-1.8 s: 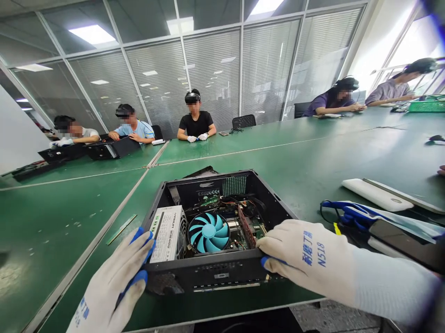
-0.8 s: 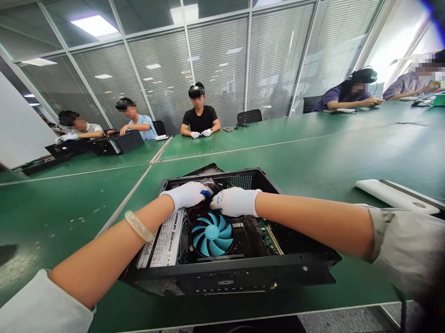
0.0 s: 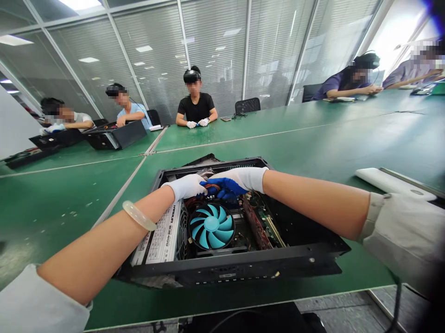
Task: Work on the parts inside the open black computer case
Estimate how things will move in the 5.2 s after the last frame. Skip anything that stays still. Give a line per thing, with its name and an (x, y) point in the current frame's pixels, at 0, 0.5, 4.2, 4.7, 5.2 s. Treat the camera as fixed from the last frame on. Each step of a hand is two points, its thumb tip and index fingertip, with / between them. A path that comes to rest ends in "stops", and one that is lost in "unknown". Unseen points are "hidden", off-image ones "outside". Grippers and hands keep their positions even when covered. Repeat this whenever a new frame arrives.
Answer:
black computer case with teal fan: (224, 228) (224, 228) hidden outside (15, 219)

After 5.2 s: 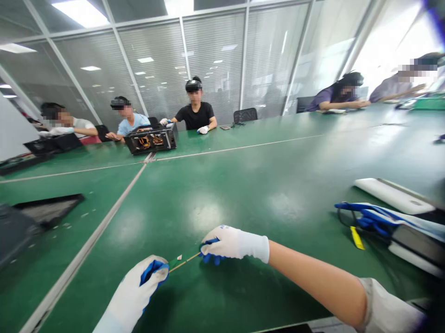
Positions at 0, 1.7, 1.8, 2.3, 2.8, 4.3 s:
green RAM stick: (184, 260) (296, 174) (297, 174) (300, 176) stops
left hand: (169, 266)/(166, 273) (220, 213)/(220, 209) (220, 213)/(220, 209) (216, 212)/(216, 208) (218, 213)/(218, 209) (221, 213)/(221, 211)
right hand: (202, 250)/(204, 258) (291, 171)/(297, 175) (274, 177)/(278, 180) (245, 205)/(242, 209) stops

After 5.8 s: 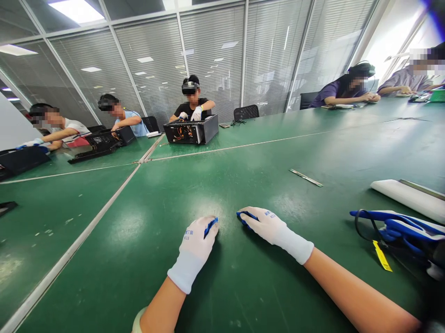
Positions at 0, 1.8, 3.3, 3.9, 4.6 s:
black computer case with red card: (191, 130) (207, 154) (217, 250) stops
left hand: (215, 224)/(217, 220) (205, 218)/(208, 205) (174, 200)/(175, 198) (191, 228)/(188, 227) (190, 224)/(189, 220)
right hand: (242, 215)/(238, 216) (213, 160)/(214, 154) (177, 233)/(182, 215) (212, 226)/(204, 223) (198, 226)/(199, 215)

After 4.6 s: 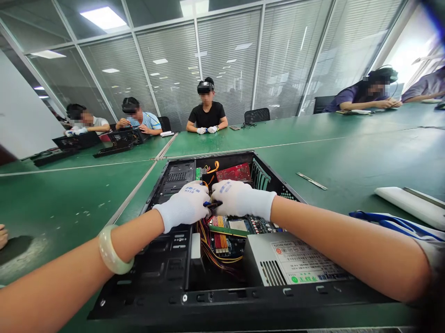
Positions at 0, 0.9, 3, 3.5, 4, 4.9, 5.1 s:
black computer case with red card: (228, 231) (243, 226) hidden (87, 207) (87, 207) hidden hidden
left hand: (209, 210)/(207, 207) (207, 276)/(215, 241) unknown

